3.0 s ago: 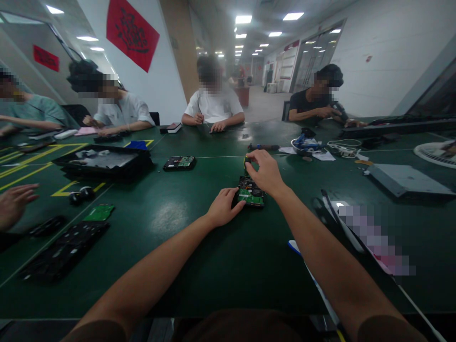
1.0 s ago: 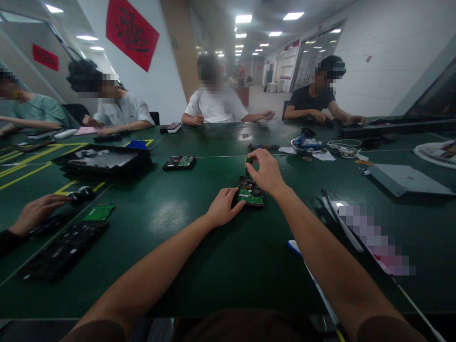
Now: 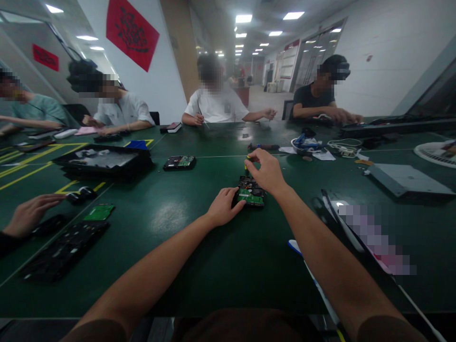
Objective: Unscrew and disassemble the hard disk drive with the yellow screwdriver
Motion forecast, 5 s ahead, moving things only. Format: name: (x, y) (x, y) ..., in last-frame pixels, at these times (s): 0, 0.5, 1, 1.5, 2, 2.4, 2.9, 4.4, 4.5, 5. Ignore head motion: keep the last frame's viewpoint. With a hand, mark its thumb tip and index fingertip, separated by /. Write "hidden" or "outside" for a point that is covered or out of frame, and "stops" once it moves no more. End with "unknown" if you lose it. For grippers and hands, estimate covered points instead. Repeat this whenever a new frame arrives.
right hand: (248, 161)/(250, 159) (248, 158)/(250, 160) (249, 158)/(246, 166) (254, 155)/(247, 165) (248, 158)/(246, 168) (251, 154)/(246, 165) (256, 152)/(248, 167) (254, 152)/(247, 165) (250, 155)/(247, 164) (258, 151)/(247, 166)

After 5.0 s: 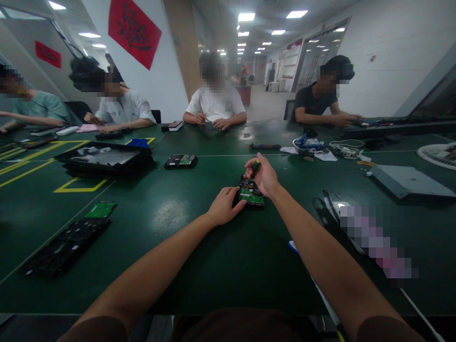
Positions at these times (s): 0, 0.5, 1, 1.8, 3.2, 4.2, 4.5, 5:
right hand: (260, 150)/(249, 165) (251, 157)/(249, 166) (255, 153)/(248, 165) (251, 155)/(248, 165) (253, 154)/(250, 165) (254, 154)/(250, 165) (261, 150)/(250, 166) (253, 155)/(250, 164)

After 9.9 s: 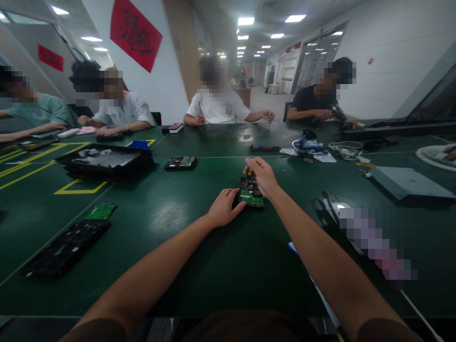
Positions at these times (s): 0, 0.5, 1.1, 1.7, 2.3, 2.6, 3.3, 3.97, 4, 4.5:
right hand: (248, 158)/(249, 165) (260, 152)/(249, 164) (255, 155)/(249, 165) (252, 156)/(250, 164) (256, 154)/(247, 164) (250, 158)/(249, 165) (251, 156)/(247, 165) (250, 157)/(250, 165) (251, 157)/(250, 165) (255, 155)/(249, 164)

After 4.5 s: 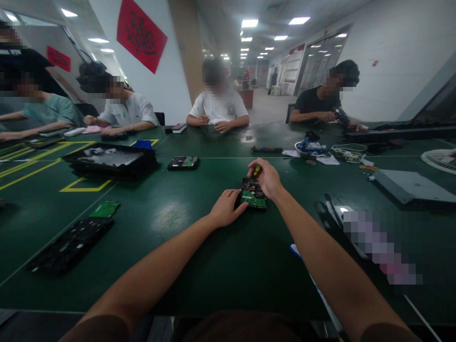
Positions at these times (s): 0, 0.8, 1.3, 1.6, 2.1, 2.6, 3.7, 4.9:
left hand: (247, 203)/(244, 189) (247, 204)/(244, 189) (247, 204)/(244, 190) (247, 204)/(244, 190) (247, 204)/(246, 195) (247, 204)/(248, 197) (248, 207)/(250, 205) (247, 208)/(251, 203)

